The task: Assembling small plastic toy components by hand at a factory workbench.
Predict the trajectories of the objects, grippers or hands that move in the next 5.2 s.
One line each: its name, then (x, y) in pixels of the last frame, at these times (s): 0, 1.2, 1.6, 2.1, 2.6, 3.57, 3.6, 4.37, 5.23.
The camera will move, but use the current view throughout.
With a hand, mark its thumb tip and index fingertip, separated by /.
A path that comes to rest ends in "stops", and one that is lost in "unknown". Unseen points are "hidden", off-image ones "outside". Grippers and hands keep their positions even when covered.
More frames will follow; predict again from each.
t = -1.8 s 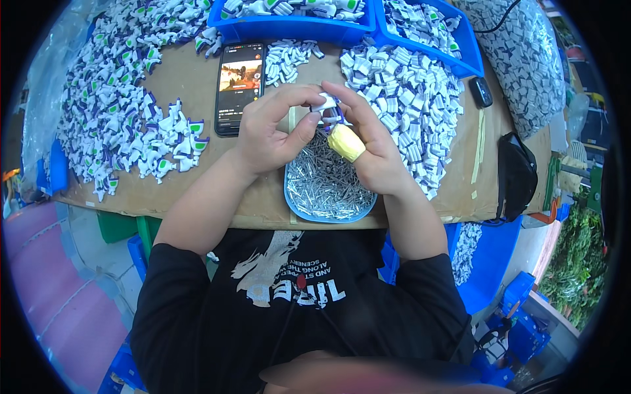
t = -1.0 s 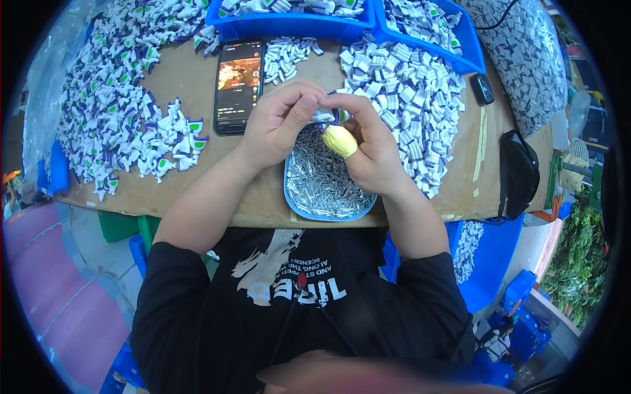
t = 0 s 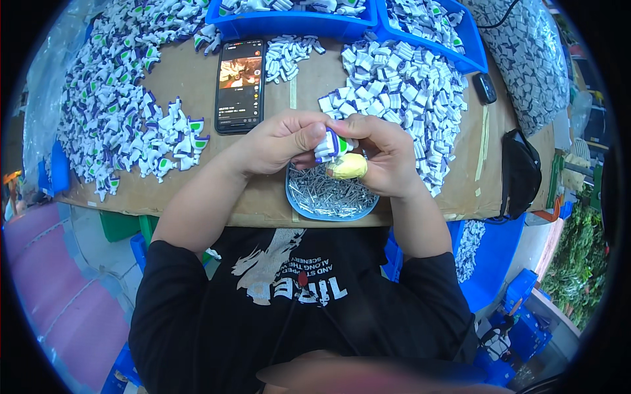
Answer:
white, purple and green toy body: (334, 145) (345, 116) (336, 124) (333, 129) (334, 133) (332, 124) (332, 126) (335, 129) (336, 119)
left hand: (321, 122)/(348, 144) (327, 120)/(330, 113) (325, 128)/(327, 115) (327, 119)/(335, 125) (332, 122)/(337, 130) (321, 118)/(333, 113) (321, 120)/(333, 115) (326, 114)/(332, 132) (320, 116)/(314, 103)
right hand: (328, 163)/(327, 129) (333, 131)/(343, 108) (343, 134)/(341, 114) (327, 141)/(334, 116) (326, 141)/(337, 125) (344, 141)/(338, 115) (344, 144)/(337, 118) (316, 143)/(334, 115) (333, 137)/(337, 114)

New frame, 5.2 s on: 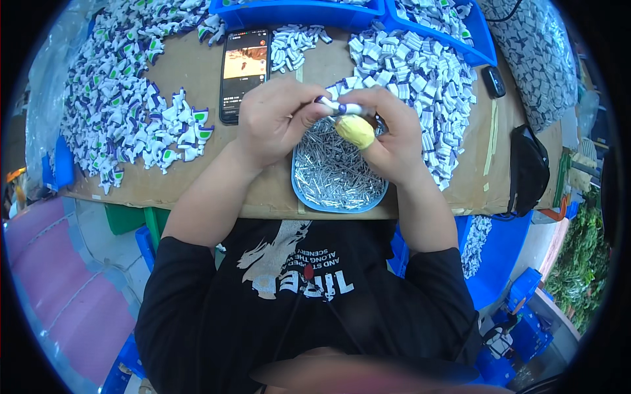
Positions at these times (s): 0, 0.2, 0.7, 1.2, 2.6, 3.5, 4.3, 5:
white, purple and green toy body: (343, 108) (403, 55) hidden hidden hidden hidden hidden hidden
white, purple and green toy body: hidden hidden (215, 39) (232, 29) (346, 90) (365, 80) (402, 66) (341, 88)
small white and purple toy limb: hidden hidden hidden hidden hidden (308, 72) (341, 87) (327, 80)
thin metal pin: hidden hidden hidden hidden hidden hidden (401, 81) (340, 97)
left hand: (327, 105)/(321, 91) (223, 32)/(217, 27) (215, 49)/(214, 38) (212, 31)/(222, 32) (331, 102)/(325, 88) (302, 80)/(300, 71) (340, 112)/(339, 97) (332, 98)/(325, 88)
right hand: (341, 127)/(344, 103) (398, 112)/(387, 78) (346, 177)/(328, 166) (347, 172)/(325, 164) (347, 122)/(357, 76) (366, 107)/(366, 60) (395, 93)/(410, 47) (353, 114)/(337, 79)

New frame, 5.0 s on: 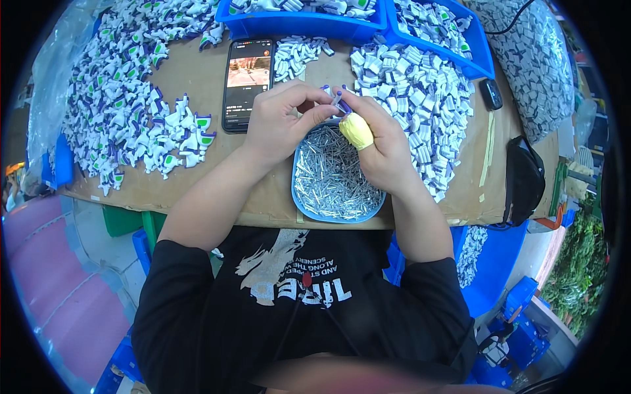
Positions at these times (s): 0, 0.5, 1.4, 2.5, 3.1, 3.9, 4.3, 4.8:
white, purple and green toy body: (341, 100) (347, 105) (345, 111) (353, 119) (349, 149) (349, 130) (341, 129) (344, 134)
small white and purple toy limb: (328, 93) (334, 94) (331, 95) (340, 100) hidden hidden hidden hidden
left hand: (333, 111)/(326, 100) (337, 115)/(332, 107) (323, 101)/(325, 84) (323, 106)/(340, 114) (329, 130)/(348, 152) (335, 119)/(333, 139) (329, 114)/(327, 133) (336, 116)/(331, 139)
right hand: (352, 127)/(338, 92) (351, 123)/(346, 93) (349, 126)/(350, 100) (336, 140)/(344, 103) (338, 183)/(339, 130) (331, 142)/(344, 117) (326, 147)/(339, 114) (319, 147)/(337, 122)

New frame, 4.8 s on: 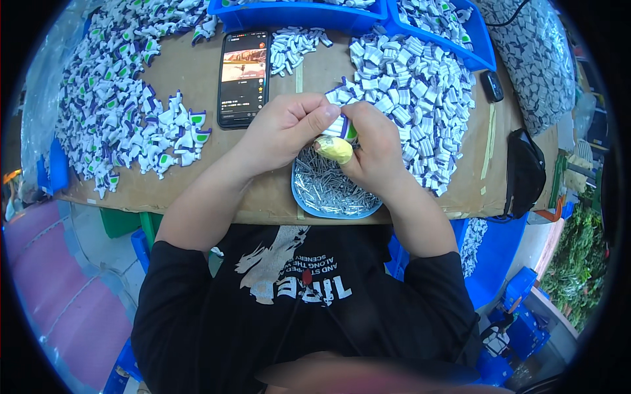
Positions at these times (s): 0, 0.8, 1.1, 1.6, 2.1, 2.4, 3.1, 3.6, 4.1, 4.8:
white, purple and green toy body: hidden hidden (196, 42) (330, 83) (341, 94) (339, 91) (385, 76) (400, 70) (382, 109) (384, 100)
small white and purple toy limb: hidden hidden hidden hidden hidden hidden (290, 72) (308, 89) (332, 114) (329, 101)
thin metal pin: hidden hidden hidden hidden (344, 107) (354, 103) (378, 95) (395, 89) hidden hidden
left hand: (337, 109)/(332, 133) (207, 46)/(198, 34) (204, 48)/(193, 42) (326, 100)/(316, 73) (334, 110)/(333, 96) (331, 110)/(330, 100) (289, 83)/(287, 69) (301, 83)/(306, 76) (325, 101)/(340, 105) (320, 91)/(337, 90)
right hand: (319, 142)/(337, 115) (348, 151)/(345, 107) (344, 181)/(320, 170) (339, 168)/(326, 162) (356, 120)/(353, 106) (348, 123)/(348, 90) (386, 111)/(385, 62) (380, 106)/(401, 58) (362, 138)/(395, 78) (359, 133)/(396, 70)

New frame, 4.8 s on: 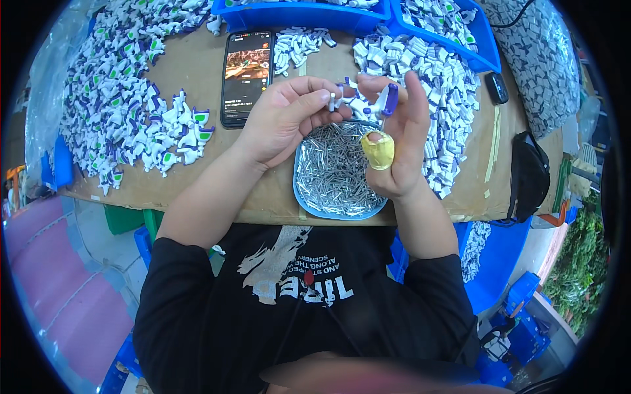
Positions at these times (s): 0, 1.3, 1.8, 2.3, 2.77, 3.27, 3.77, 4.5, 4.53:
white, purple and green toy body: (385, 100) (348, 104) (348, 105) (349, 107) (351, 104) (348, 108) (346, 113) (349, 116) (350, 118)
small white and purple toy limb: (331, 101) (333, 87) (332, 90) (327, 89) (334, 91) (332, 89) hidden hidden hidden
left hand: (322, 91)/(339, 91) (336, 108)/(339, 94) (333, 108)/(333, 97) (330, 109)/(323, 94) (320, 96)/(324, 80) (326, 99)/(327, 78) (321, 107)/(331, 97) (328, 102)/(339, 114) (330, 104)/(339, 117)
right hand: (361, 134)/(397, 70) (346, 125)/(352, 95) (354, 118)/(348, 92) (344, 122)/(338, 93) (352, 118)/(348, 93) (353, 116)/(353, 98) (355, 123)/(346, 103) (339, 135)/(340, 99) (340, 139)/(341, 101)

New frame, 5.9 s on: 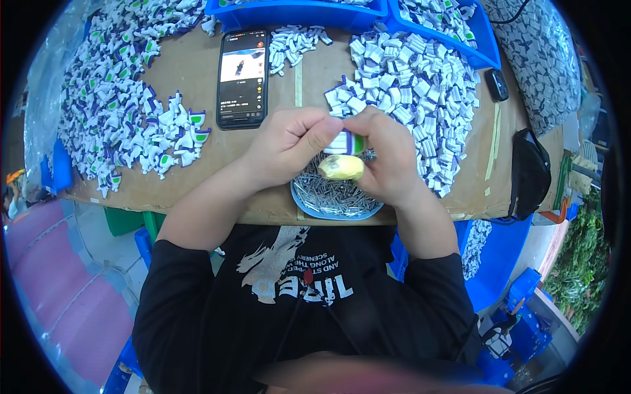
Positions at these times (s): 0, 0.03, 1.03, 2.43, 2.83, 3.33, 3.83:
white, purple and green toy body: hidden hidden hidden (329, 78) (345, 87) (351, 91) (374, 78)
left hand: (337, 128)/(332, 145) (334, 127)/(329, 144) (138, 85)/(109, 84) (329, 93)/(315, 72) (332, 106)/(327, 81) (340, 111)/(341, 92) (334, 98)/(332, 80)
right hand: (321, 168)/(341, 127) (321, 165)/(340, 126) (406, 158)/(384, 76) (338, 159)/(325, 151) (345, 129)/(337, 109) (356, 121)/(359, 107) (364, 111)/(376, 58)

